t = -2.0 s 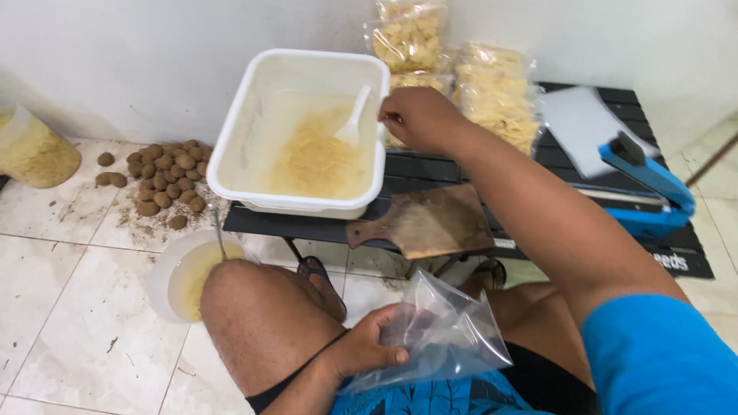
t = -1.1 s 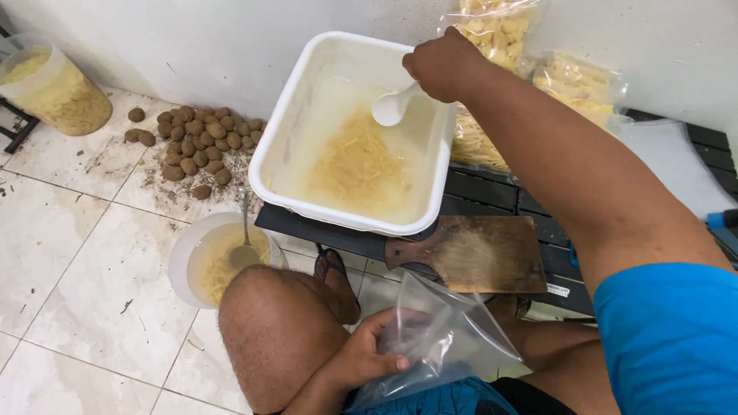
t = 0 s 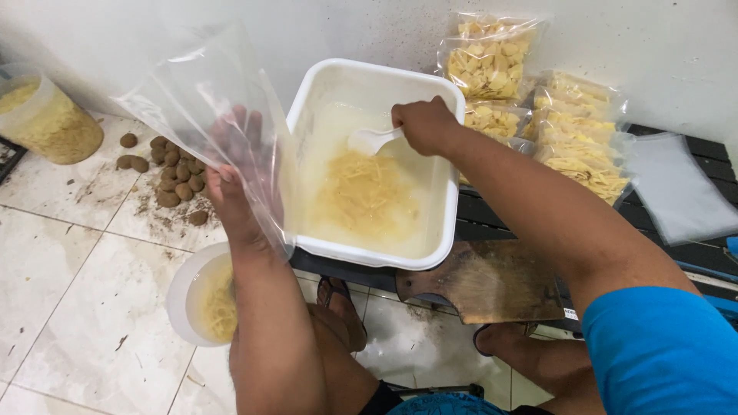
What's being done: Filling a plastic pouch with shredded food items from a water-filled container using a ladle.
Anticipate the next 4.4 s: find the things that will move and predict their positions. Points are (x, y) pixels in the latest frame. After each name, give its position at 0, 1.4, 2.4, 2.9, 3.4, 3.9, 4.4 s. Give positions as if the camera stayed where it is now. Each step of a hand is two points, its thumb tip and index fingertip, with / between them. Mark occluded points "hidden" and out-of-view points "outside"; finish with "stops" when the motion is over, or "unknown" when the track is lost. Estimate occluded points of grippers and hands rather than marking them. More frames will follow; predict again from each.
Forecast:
white plastic ladle: (372, 139) (320, 213) (396, 156) (360, 210) (326, 215) (323, 212) (321, 211)
clear plastic pouch: (225, 127) (216, 130) (219, 131) (220, 131) (222, 130) (188, 131) (169, 140)
left hand: (220, 164)/(222, 118) (229, 170)/(221, 119) (227, 172)/(221, 122) (230, 170)/(224, 123) (231, 169)/(227, 122) (206, 179)/(194, 127) (182, 186)/(173, 134)
right hand: (413, 127)/(401, 131) (354, 201)/(351, 206) (432, 132)/(424, 128) (390, 193)/(385, 202) (354, 204)/(345, 212) stops

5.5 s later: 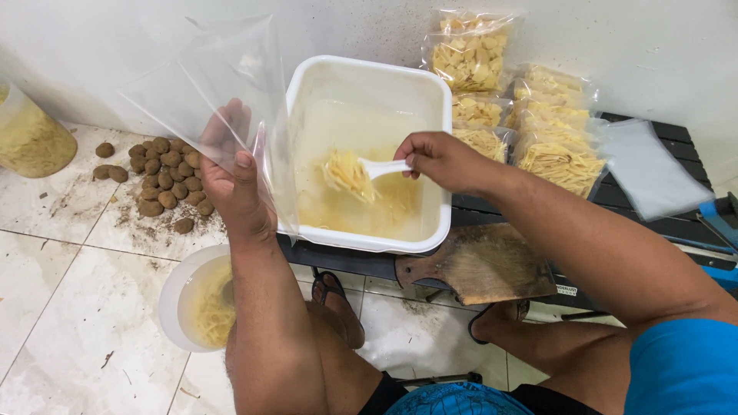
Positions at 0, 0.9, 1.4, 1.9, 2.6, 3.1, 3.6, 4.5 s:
white plastic ladle: (371, 169) (348, 205) (348, 205) (349, 204) (422, 97) outside (393, 28) (431, 146)
clear plastic pouch: (225, 110) (229, 108) (226, 109) (228, 117) (241, 122) (251, 119) (166, 167) (409, 299)
left hand: (244, 155)/(219, 113) (246, 156)/(223, 112) (253, 157)/(227, 113) (251, 160)/(226, 117) (259, 158)/(243, 116) (259, 153)/(248, 112) (171, 245)/(182, 153) (404, 333)/(398, 275)
right hand: (412, 160)/(400, 161) (383, 192)/(374, 197) (384, 193)/(377, 198) (386, 191)/(377, 196) (463, 90)/(451, 92) outside (447, 20)/(431, 21) (485, 133)/(471, 139)

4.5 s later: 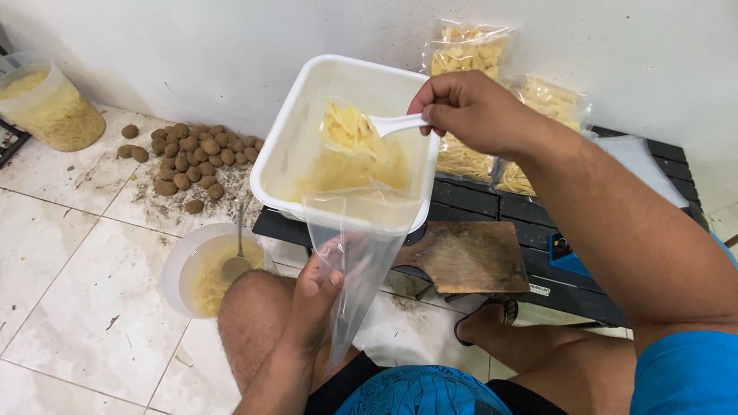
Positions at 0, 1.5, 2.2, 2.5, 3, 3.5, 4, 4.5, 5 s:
white plastic ladle: (383, 126) (408, 82) (421, 72) (431, 72) (427, 108) (403, 115) (397, 132) (411, 150) (475, 205)
clear plastic pouch: (355, 256) (369, 196) (370, 176) (381, 170) (395, 157) (397, 149) (386, 145) (377, 146) (414, 176)
left hand: (341, 278)/(352, 240) (357, 208)/(359, 177) (360, 184)/(361, 158) (365, 166)/(366, 144) (379, 157)/(379, 143) (388, 148)/(387, 130) (351, 184)/(352, 145) (333, 199)/(354, 185) (343, 208)/(360, 179)
right hand: (428, 116)/(417, 121) (466, 75)/(448, 81) (481, 64)/(462, 71) (491, 58)/(470, 67) (477, 79)/(462, 87) (457, 82)/(447, 69) (436, 92)/(446, 82) (489, 125)/(470, 98) (597, 189)/(538, 161)

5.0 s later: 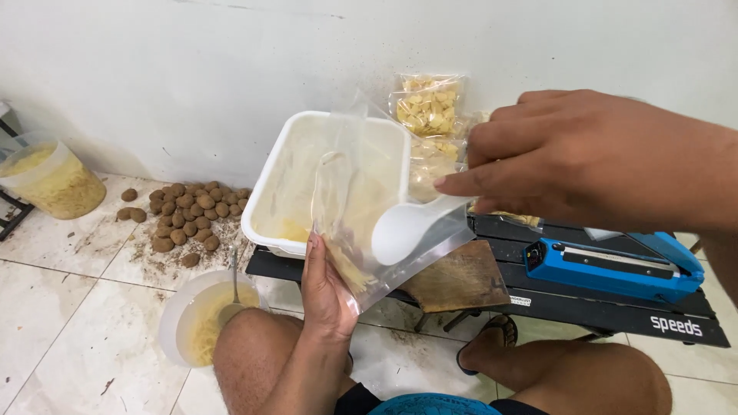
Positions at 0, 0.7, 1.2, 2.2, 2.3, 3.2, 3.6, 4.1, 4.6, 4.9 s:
white plastic ladle: (413, 225) (418, 180) (408, 228) (368, 149) (381, 109) (277, 202) (291, 196) (380, 165) (379, 181) (374, 197)
clear plastic pouch: (381, 207) (418, 227) (422, 230) (310, 205) (237, 179) (209, 145) (211, 145) (218, 145) (222, 148) (224, 149)
left hand: (319, 239)/(335, 214) (336, 252)/(341, 221) (342, 246)/(347, 218) (281, 238)/(291, 227) (230, 229)/(253, 214) (186, 190)/(201, 181) (189, 191)/(203, 180) stops
right hand: (502, 204)/(455, 186) (489, 199)/(463, 166) (474, 226)/(455, 210) (437, 136)/(432, 123) (456, 101)/(452, 74) (308, 190)/(303, 185) (312, 188)/(305, 184) (402, 140)/(393, 146) (399, 151)/(391, 158) (390, 167)/(385, 176)

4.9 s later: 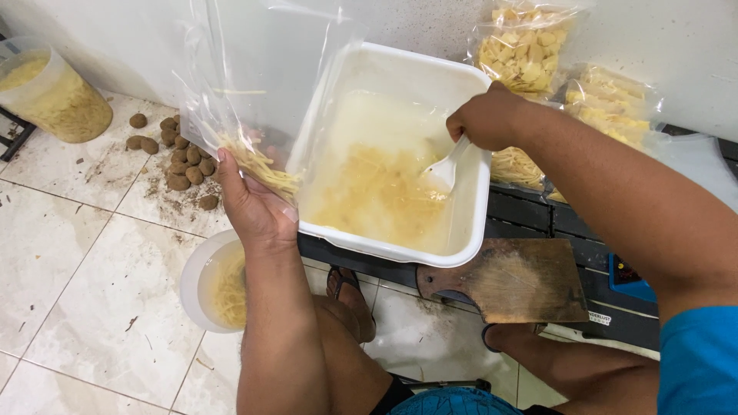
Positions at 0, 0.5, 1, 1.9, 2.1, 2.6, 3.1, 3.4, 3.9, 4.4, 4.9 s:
white plastic ladle: (445, 168) (407, 214) (348, 210) (359, 193) (365, 208) (372, 222) (387, 180) (457, 63) (409, 1) (328, 76) (394, 126)
clear plastic pouch: (262, 97) (265, 96) (267, 95) (268, 98) (267, 98) (267, 100) (277, 97) (286, 92) (313, 103) (356, 119) (402, 145)
left hand: (220, 151)/(232, 136) (221, 150)/(228, 135) (225, 155)/(234, 137) (219, 154)/(232, 138) (220, 152)/(232, 136) (220, 156)/(234, 140) (228, 154)/(237, 145) (234, 157)/(240, 141) (259, 154)/(257, 136) (297, 160)/(320, 134) (348, 183)/(352, 128)
right hand: (474, 131)/(463, 141) (435, 191)/(429, 198) (380, 201)/(378, 208) (401, 186)/(392, 195) (406, 197)/(399, 207) (415, 221)/(409, 229) (445, 173)/(431, 177) (533, 60)/(514, 61) outside (401, 36)/(373, 20) (492, 75)/(471, 73)

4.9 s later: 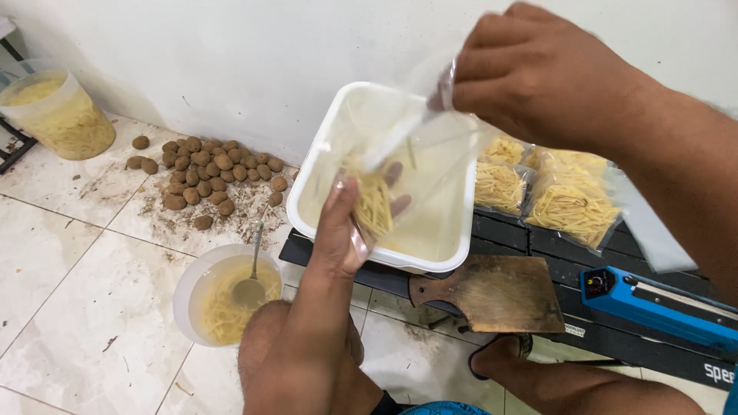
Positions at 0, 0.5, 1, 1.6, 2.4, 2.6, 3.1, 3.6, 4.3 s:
white plastic ladle: (394, 135) (459, 185) (530, 219) (607, 202) (541, 255) (544, 256) (550, 81) (428, 138) (401, 166)
clear plastic pouch: (398, 156) (487, 190) (590, 259) (589, 256) (577, 271) (572, 265) (383, 165) (303, 132) (297, 134)
left hand: (354, 180)/(356, 143) (419, 217)/(435, 194) (466, 243)/(490, 234) (463, 244)/(486, 221) (466, 254)/(489, 234) (460, 248)/(483, 227) (337, 185)/(348, 180) (263, 167)/(280, 149) (263, 166)/(278, 148)
right hand: (467, 100)/(452, 98) (584, 179)/(531, 163) (659, 211)/(616, 204) (735, 218)/(706, 214) (665, 268)/(652, 265) (675, 260)/(651, 258) (660, 84)/(640, 72) (456, 131)/(449, 131) (435, 151)/(422, 154)

